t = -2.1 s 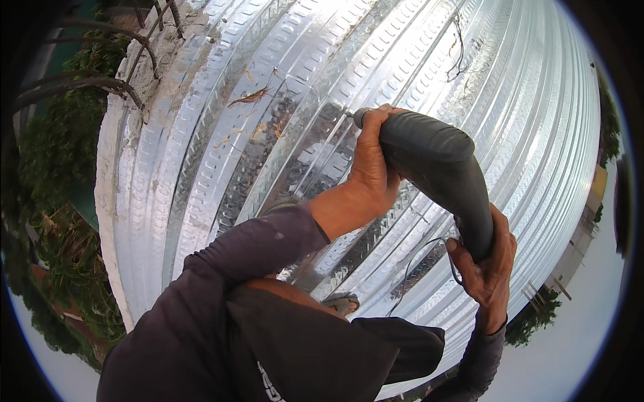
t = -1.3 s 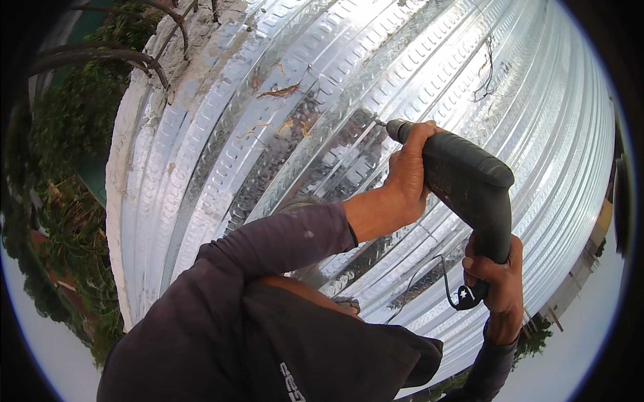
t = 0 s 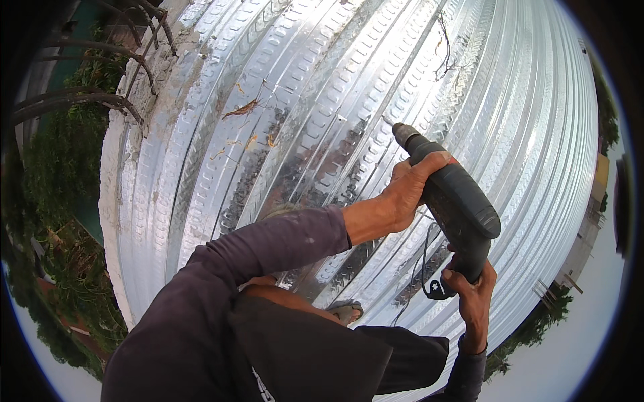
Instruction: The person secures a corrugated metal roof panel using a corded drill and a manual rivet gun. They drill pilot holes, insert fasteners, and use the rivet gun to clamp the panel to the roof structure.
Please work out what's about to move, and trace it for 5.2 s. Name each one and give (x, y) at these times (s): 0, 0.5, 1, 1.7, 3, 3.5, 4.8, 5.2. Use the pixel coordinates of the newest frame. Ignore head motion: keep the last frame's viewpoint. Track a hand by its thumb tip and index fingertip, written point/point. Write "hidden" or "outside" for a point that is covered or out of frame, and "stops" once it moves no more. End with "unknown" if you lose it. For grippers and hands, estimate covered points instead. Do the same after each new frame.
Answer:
dark corded Bosch drill: (455, 201) (483, 239) (504, 272) (518, 286) (507, 232) (488, 220) (479, 201) (465, 193)
left hand: (443, 157)/(451, 167) (394, 135)/(398, 147) (387, 165)/(379, 158) (398, 264)/(396, 264) (334, 120)/(335, 109) (321, 147)/(321, 140) (345, 214)/(343, 211) (348, 221)/(346, 216)
right hand: (449, 273)/(454, 261) (468, 299)/(467, 272) (477, 319)/(484, 295) (489, 340)/(498, 313) (494, 310)/(500, 276) (483, 305)/(490, 272) (465, 225)/(461, 215) (444, 209)/(436, 205)

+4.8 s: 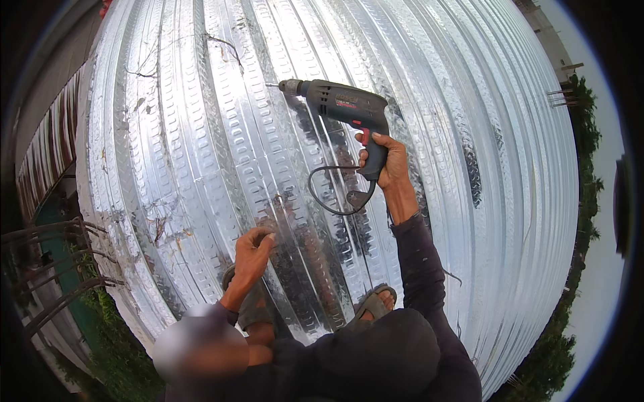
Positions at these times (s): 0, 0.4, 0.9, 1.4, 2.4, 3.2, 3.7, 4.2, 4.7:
dark corded Bosch drill: (348, 105) (340, 111) (337, 121) stops
black rivet gun with blue handles: hidden (427, 351) (427, 351) (424, 353) (434, 295) (423, 291) (421, 295) (418, 298) (411, 299)
left hand: (271, 235)/(272, 234) (281, 237)/(280, 234) (338, 227)/(333, 223) (411, 287)/(410, 284) (405, 272)/(404, 280) (401, 297)/(401, 305) (409, 316)/(406, 320) (403, 319)/(406, 324) (400, 325)/(400, 326)
right hand: (373, 133)/(363, 131) (351, 144)/(348, 148) (411, 351)/(423, 349) (421, 359)/(428, 353) (425, 308)/(427, 310) (417, 298)/(422, 303) (415, 310)/(426, 297) (401, 311)/(416, 299) (399, 307)/(408, 304)

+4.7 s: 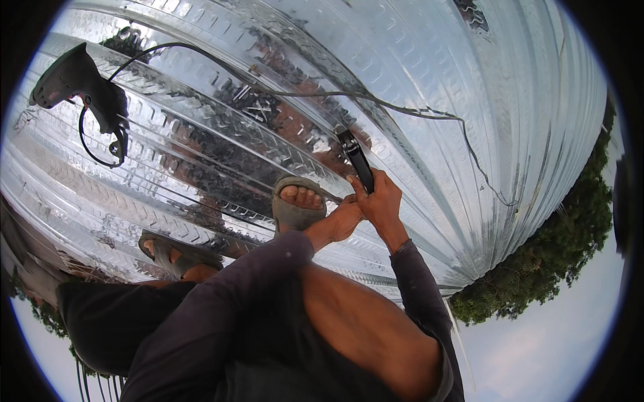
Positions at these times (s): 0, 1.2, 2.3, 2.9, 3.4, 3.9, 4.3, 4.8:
black rivet gun with blue handles: (362, 171) (369, 172) (373, 172) (404, 184) (117, 229) (129, 194) (71, 231) (72, 232)
left hand: (371, 200)/(375, 197) (375, 214)/(375, 202) (393, 235)/(390, 213) (304, 248)/(301, 218) (118, 242)/(146, 208) (142, 197)/(146, 184) (85, 209)/(78, 211) (87, 197)/(84, 198)
right hand: (351, 183)/(370, 171) (361, 192)/(377, 187) (360, 191)/(376, 188) (406, 231)/(404, 214) (138, 273)/(146, 256) (131, 214)/(139, 192) (72, 240)/(77, 224) (73, 237)/(76, 224)

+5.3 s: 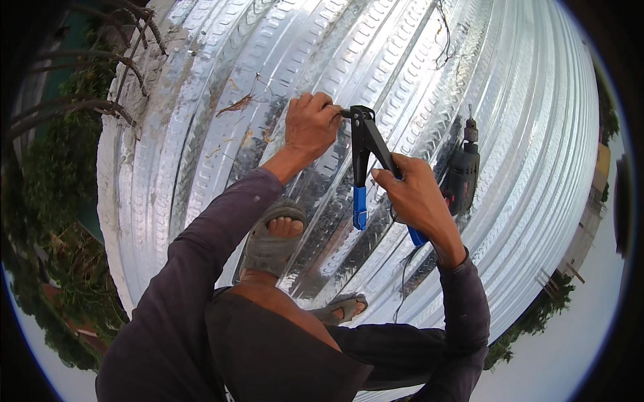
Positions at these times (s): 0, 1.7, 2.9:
black rivet gun with blue handles: (369, 147) (352, 162) (354, 155)
left hand: (338, 118)/(339, 108) (340, 191)/(362, 202) (364, 233)/(361, 213)
right hand: (379, 170)/(388, 179) (329, 177)/(346, 175) (328, 177)/(346, 170)

